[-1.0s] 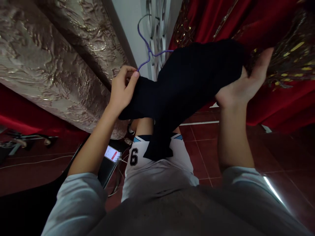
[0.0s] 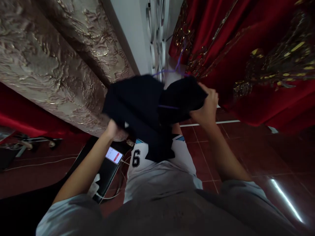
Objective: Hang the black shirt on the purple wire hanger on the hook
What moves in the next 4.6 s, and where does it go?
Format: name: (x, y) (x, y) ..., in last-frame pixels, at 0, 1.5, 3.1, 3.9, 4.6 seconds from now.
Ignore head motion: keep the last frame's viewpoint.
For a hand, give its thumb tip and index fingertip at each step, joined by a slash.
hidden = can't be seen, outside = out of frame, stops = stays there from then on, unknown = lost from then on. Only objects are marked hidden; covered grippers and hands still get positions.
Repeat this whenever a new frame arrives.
black shirt: (153, 111) (162, 107) (161, 109) (176, 121) (168, 133)
purple wire hanger: (173, 76) (166, 80) stops
right hand: (185, 105)/(196, 84) (161, 117)/(161, 123) (165, 124)/(164, 128) (184, 108)/(192, 102) (173, 134)/(170, 126)

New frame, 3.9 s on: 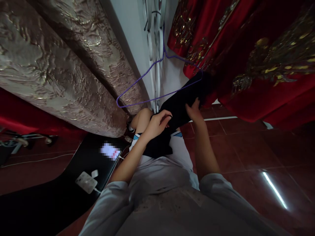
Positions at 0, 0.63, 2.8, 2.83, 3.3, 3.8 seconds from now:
black shirt: (173, 117) (165, 129) (165, 106) (166, 104) (178, 103) (172, 115)
purple wire hanger: (163, 71) (163, 71) (157, 66) (158, 65) (167, 54) (165, 59)
left hand: (172, 117)/(171, 118) (161, 128)/(155, 127) (135, 75)/(133, 69) (135, 76)/(133, 70) (152, 75)/(158, 57) (137, 82)/(149, 80)
right hand: (181, 103)/(190, 97) (169, 130)/(166, 122) unknown

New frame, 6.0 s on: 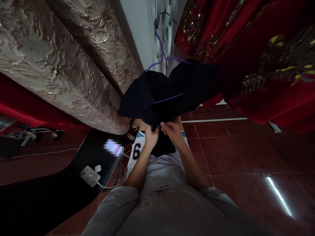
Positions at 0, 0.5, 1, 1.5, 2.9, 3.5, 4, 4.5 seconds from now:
black shirt: (165, 100) (157, 99) (161, 102) (172, 100) (158, 117) (160, 117) (176, 105) (178, 89)
purple wire hanger: (164, 69) (164, 69) (164, 69) (164, 69) (164, 69) (163, 69) (159, 64) (156, 56)
left hand: (158, 124)/(156, 121) (157, 118)/(157, 121) (162, 89)/(162, 86) (133, 103)/(135, 105) (119, 109)/(122, 110) (135, 78)/(135, 74) (140, 72)/(136, 63) (140, 73)/(136, 73)
right hand: (160, 122)/(162, 131) (168, 80)/(161, 93) (163, 85)/(162, 97) (158, 113)/(158, 118) (172, 99)/(175, 99) (182, 98)/(186, 88) unknown

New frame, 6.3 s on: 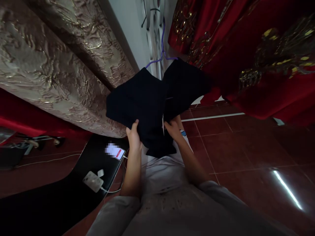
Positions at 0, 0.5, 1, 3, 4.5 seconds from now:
black shirt: (157, 105) (161, 102) (162, 101) (165, 103) (173, 116)
left hand: (137, 121)/(134, 117) (161, 133)/(159, 126) (162, 128)/(166, 124) (137, 93)/(138, 95) unknown
right hand: (161, 122)/(161, 124) (165, 125)/(168, 137) (164, 127)/(166, 133) (161, 110)/(164, 114) (187, 85)/(183, 90)

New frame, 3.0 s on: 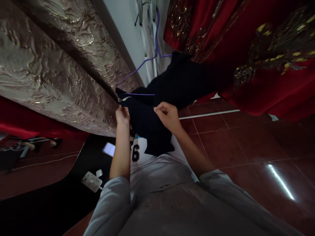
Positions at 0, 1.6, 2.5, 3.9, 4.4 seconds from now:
black shirt: (161, 102) (169, 114) (155, 115) (156, 102) (159, 103)
purple wire hanger: (157, 68) (157, 68) (157, 68) (148, 62) (153, 63)
right hand: (157, 108)/(160, 113) (181, 82)/(178, 88) (177, 88)/(184, 97) (187, 81)/(178, 82) (194, 83)/(193, 91)

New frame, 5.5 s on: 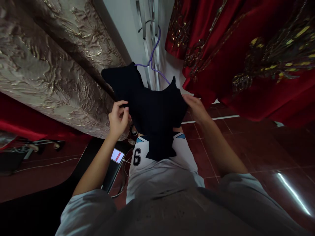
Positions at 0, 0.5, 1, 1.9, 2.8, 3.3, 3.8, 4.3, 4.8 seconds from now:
black shirt: (154, 110) (159, 107) (158, 125) (152, 123) (160, 107) (159, 104) (158, 104) (153, 106) (156, 104)
purple wire hanger: (150, 71) (154, 63) (142, 79) (113, 108) (150, 79) stops
left hand: (129, 109)/(128, 103) (127, 108)/(121, 99) (131, 111)/(134, 101) (115, 108)/(117, 112) (147, 119)/(145, 109) (149, 128)/(144, 126) (156, 126)/(155, 129) (150, 111)/(150, 106) (107, 91)/(108, 88)
right hand: (181, 99)/(176, 102) (190, 94)/(186, 101) (168, 135)/(169, 133) (197, 67)/(185, 90) (212, 101)/(215, 100) (160, 123)/(163, 132) (156, 113)/(154, 119) (154, 95)/(154, 108) (155, 111)/(155, 118)

